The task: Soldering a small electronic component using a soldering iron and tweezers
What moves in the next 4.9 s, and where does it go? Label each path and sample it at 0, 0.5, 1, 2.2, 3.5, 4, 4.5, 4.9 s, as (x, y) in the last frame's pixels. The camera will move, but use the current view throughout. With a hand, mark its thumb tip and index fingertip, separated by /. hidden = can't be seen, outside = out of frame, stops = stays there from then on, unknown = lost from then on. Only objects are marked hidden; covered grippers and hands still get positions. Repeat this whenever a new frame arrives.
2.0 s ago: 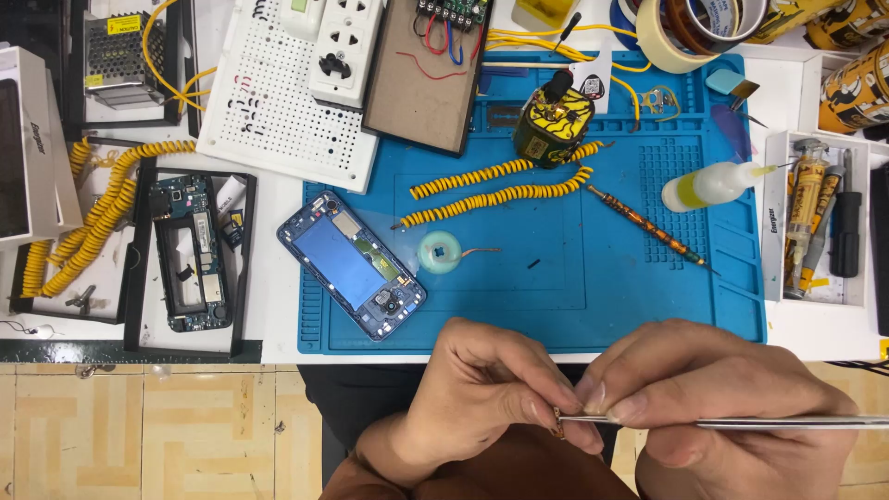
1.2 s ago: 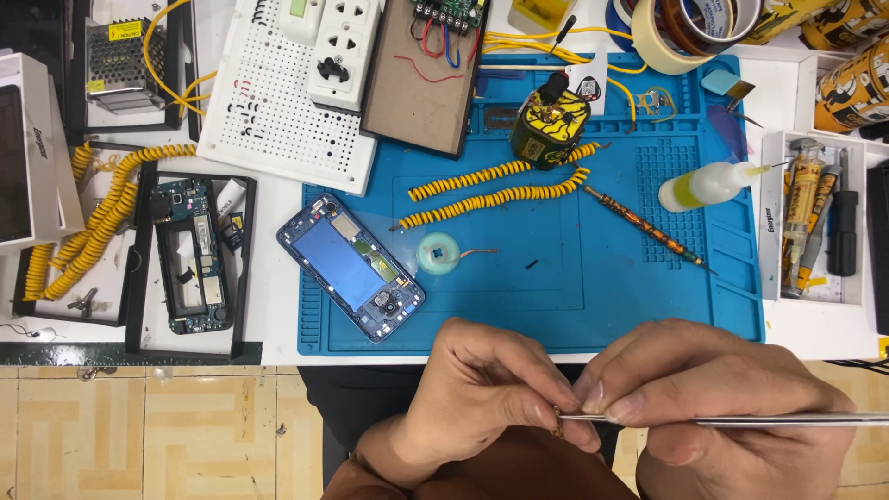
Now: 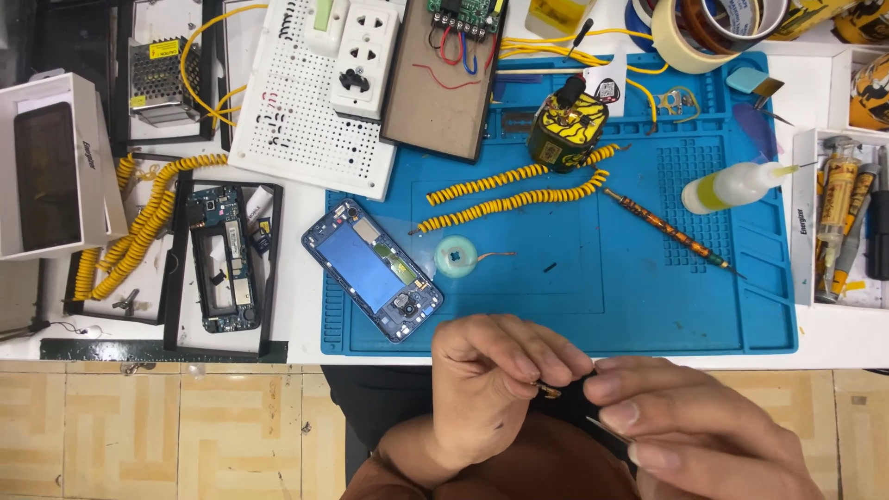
metal tweezers with orange tape: (628, 442) (581, 430) (579, 427) (580, 425) (631, 457) stops
left hand: (529, 389)/(528, 380) (538, 412)/(532, 393) (541, 414)/(534, 399) (542, 417)/(535, 400) (546, 405)/(548, 393) stops
right hand: (647, 471)/(641, 441) (596, 485)/(585, 444) outside/(584, 443) (593, 496)/(584, 437) (619, 486)/(608, 424) (616, 486)/(608, 426) (614, 488)/(605, 424) (616, 493)/(605, 424)

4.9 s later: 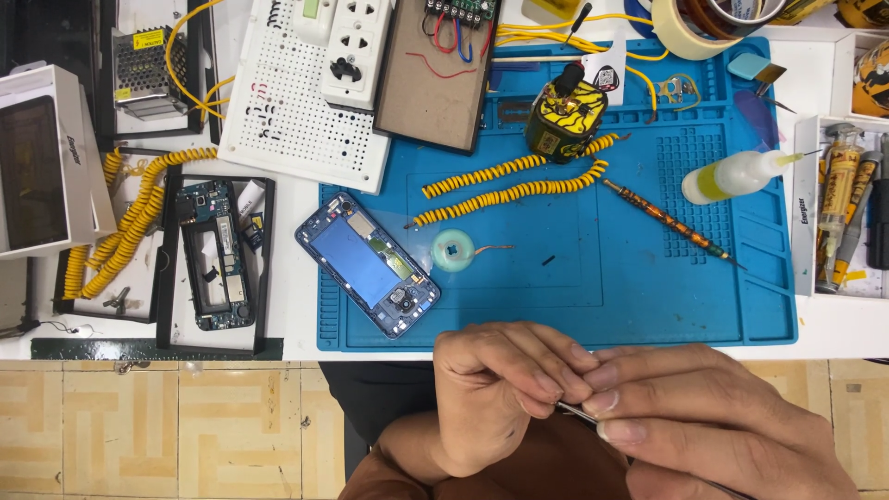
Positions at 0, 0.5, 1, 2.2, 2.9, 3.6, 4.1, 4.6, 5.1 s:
metal tweezers with orange tape: (632, 460) (632, 460) (631, 458) (588, 423) stops

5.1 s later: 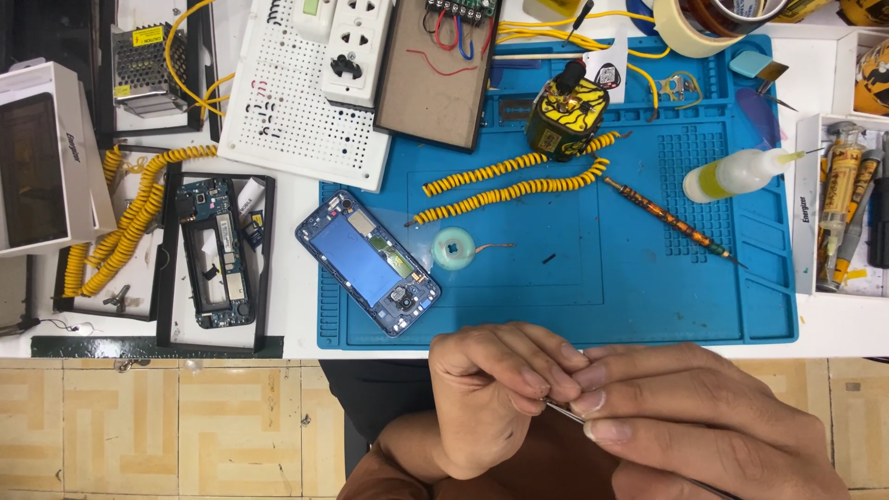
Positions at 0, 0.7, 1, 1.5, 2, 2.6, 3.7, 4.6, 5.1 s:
metal tweezers with orange tape: (582, 422) (583, 422) (632, 461) (628, 459) (623, 458) (623, 457) (684, 469) (684, 472) (698, 467)
right hand: (601, 493)/(592, 422) (604, 499)/(594, 423) (621, 488)/(602, 426) (614, 488)/(599, 423) (610, 494)/(599, 423) (613, 495)/(596, 422) (615, 484)/(598, 424) (610, 495)/(595, 425) (632, 483)/(606, 422)

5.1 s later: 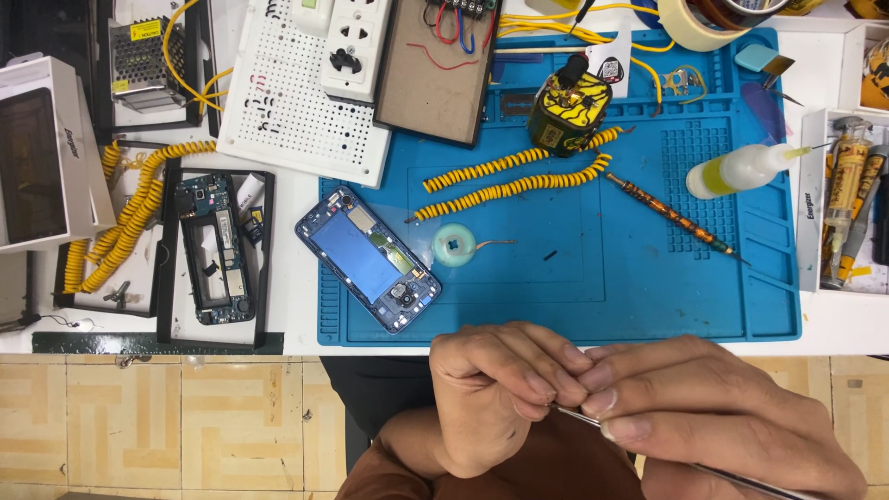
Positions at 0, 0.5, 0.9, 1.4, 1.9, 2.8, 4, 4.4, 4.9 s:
metal tweezers with orange tape: (702, 468) (701, 469) (696, 474) (694, 473) (698, 465) outside outside outside outside
small copper-colored flex component: (553, 404) (551, 404) (549, 405) (546, 403) (550, 403) (703, 492) outside outside outside
left hand: (538, 412)/(540, 397) (540, 414)/(537, 398) (539, 418)/(538, 399) (538, 413)/(534, 397) (538, 414)/(537, 395) outside outside outside outside
right hand: (634, 484)/(608, 422) (627, 481)/(602, 422) (619, 486)/(599, 426) (613, 489)/(596, 424) (626, 479)/(600, 423) (722, 475)/(715, 479) outside outside outside

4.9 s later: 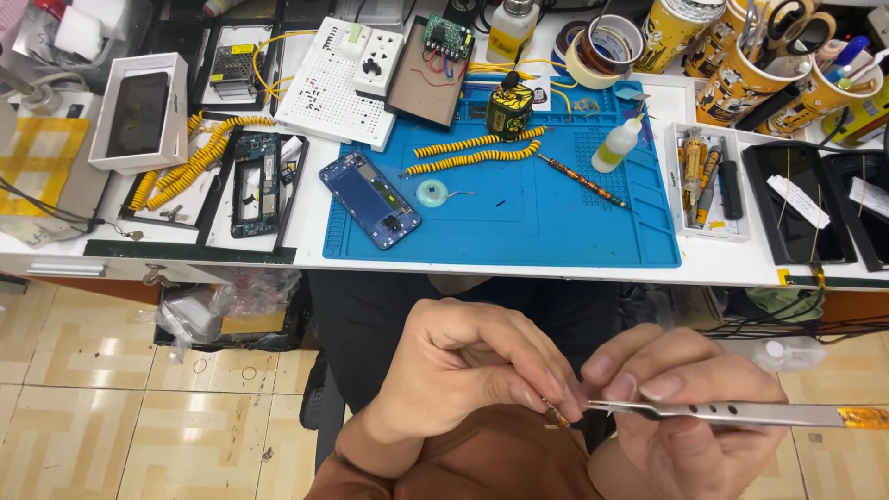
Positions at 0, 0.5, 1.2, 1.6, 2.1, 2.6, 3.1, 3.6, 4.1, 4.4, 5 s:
metal tweezers with orange tape: (743, 412) (724, 408) (726, 412) (725, 413) (724, 415) (729, 262) (555, 225) (564, 208) stops
small copper-colored flex component: (556, 415) (560, 405) (561, 412) (562, 415) (562, 418) (547, 348) (494, 251) (534, 217) (548, 204) (555, 202) (560, 209)
left hand: (543, 399)/(553, 390) (548, 394)/(556, 378) (549, 399)/(558, 384) (548, 403)/(557, 389) (550, 408)/(556, 391) (529, 337)/(529, 333) (482, 248)/(480, 245) (523, 215)/(522, 216) (537, 208)/(536, 195) (548, 210)/(550, 196) (554, 219)/(555, 203)
right hand: (688, 428)/(656, 390) (665, 423)/(641, 389) (655, 426)/(633, 392) (655, 429)/(631, 395) (651, 433)/(631, 397) (671, 267)/(656, 323) (551, 236)/(578, 247) (571, 217)/(539, 232) (560, 204)/(559, 202) (566, 207)/(570, 198) (567, 211)/(576, 204)

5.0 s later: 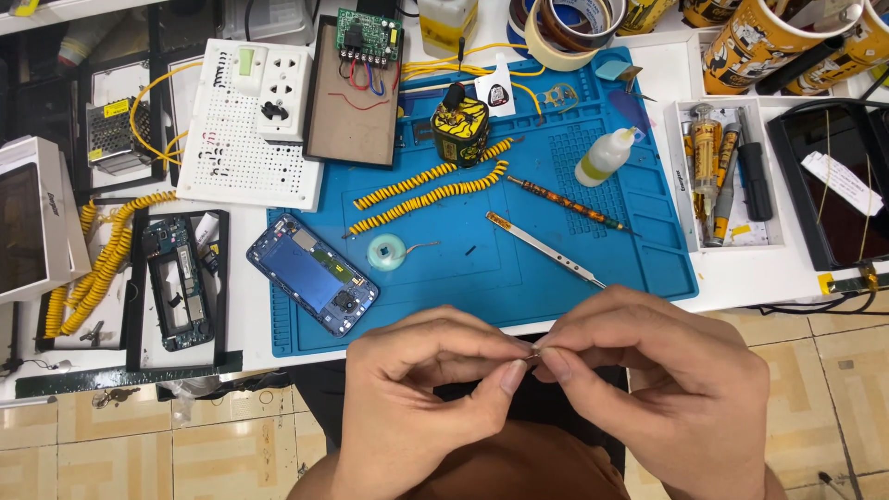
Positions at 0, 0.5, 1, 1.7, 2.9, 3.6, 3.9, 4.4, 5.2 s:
small copper-colored flex component: (532, 356) (531, 356) (528, 354) (526, 356) (528, 344) (520, 335) (468, 305) (446, 261) (463, 263)
left hand: (526, 372)/(524, 352) (527, 374)/(520, 355) (522, 373)/(519, 357) (521, 374)/(517, 358) (512, 356)/(511, 348) (516, 349)/(513, 343) (462, 315)/(468, 307) (440, 268)/(452, 267) (454, 271)/(458, 263)
right hand: (542, 353)/(553, 344) (537, 359)/(548, 350) (536, 359)/(547, 350) (534, 360)/(545, 351) (559, 347)/(557, 321) (700, 270)/(670, 267) outside outside outside

